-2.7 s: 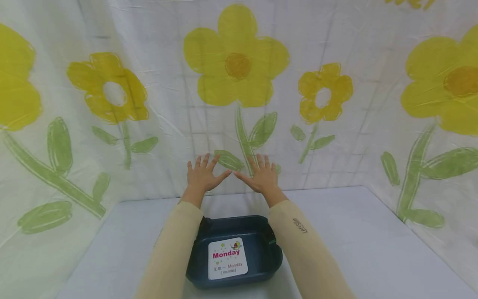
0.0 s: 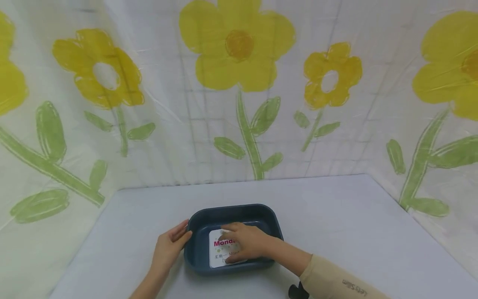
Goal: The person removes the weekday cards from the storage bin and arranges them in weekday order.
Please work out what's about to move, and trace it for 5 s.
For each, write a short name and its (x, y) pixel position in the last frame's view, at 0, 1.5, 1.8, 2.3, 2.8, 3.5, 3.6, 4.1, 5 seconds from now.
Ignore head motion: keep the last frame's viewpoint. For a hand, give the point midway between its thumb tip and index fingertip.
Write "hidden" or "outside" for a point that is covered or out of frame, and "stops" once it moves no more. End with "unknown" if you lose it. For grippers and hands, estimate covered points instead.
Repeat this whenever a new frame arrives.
white Monday card: (228, 248) (228, 247) (228, 245) (229, 239) (237, 230) (277, 212) (283, 212) (294, 212) (293, 207)
right hand: (218, 251) (217, 252) (217, 250) (217, 244) (226, 236) (266, 219) (271, 218) (282, 218) (283, 211)

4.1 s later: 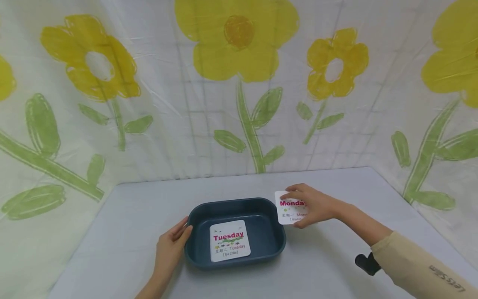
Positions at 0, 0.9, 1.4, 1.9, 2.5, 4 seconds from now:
white Monday card: (296, 207) (294, 201) stops
right hand: (284, 213) (284, 206) (282, 203) (281, 204) (282, 204) (250, 201)

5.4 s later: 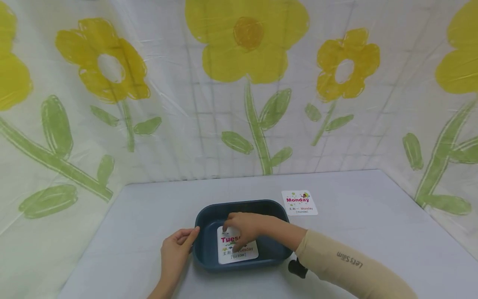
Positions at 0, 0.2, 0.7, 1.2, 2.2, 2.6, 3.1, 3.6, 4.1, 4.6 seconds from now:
white Tuesday card: (237, 243) (237, 243) (237, 244) (237, 243) (239, 241) (239, 237) (252, 219) (284, 208) (318, 210) (327, 212)
right hand: (225, 243) (224, 245) (223, 248) (223, 249) (225, 246) (224, 243) (239, 227) (271, 215) (304, 216) (314, 217)

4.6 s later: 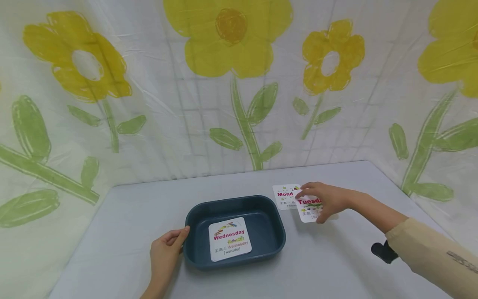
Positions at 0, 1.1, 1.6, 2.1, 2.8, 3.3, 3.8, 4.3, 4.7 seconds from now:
white Tuesday card: (316, 205) (325, 193) (320, 193) stops
right hand: (304, 211) (314, 198) (310, 198) (309, 199) (320, 212) (299, 208) (267, 212) (240, 223) (231, 234)

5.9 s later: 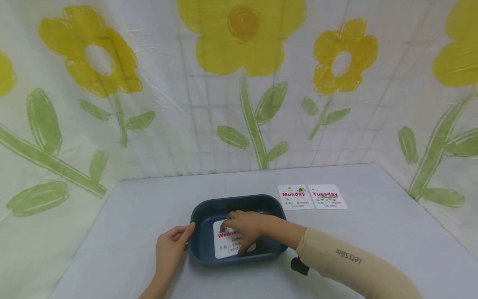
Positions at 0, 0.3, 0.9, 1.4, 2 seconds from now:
white Wednesday card: (235, 238) (235, 236) (240, 227) (270, 212) (313, 210)
right hand: (225, 243) (225, 242) (232, 234) (261, 220) (302, 215)

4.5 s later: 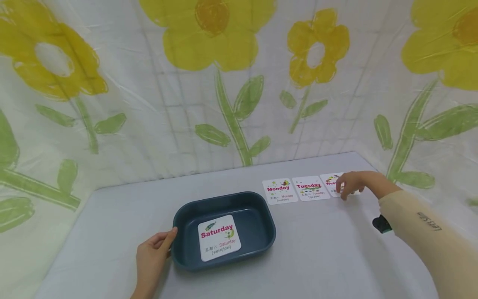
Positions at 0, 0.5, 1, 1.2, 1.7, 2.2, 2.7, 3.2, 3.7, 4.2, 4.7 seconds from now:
right hand: (337, 197) (326, 202) (296, 203) (284, 205) (243, 222) (222, 237) (212, 245) (211, 245) (210, 245) (210, 244) (210, 240)

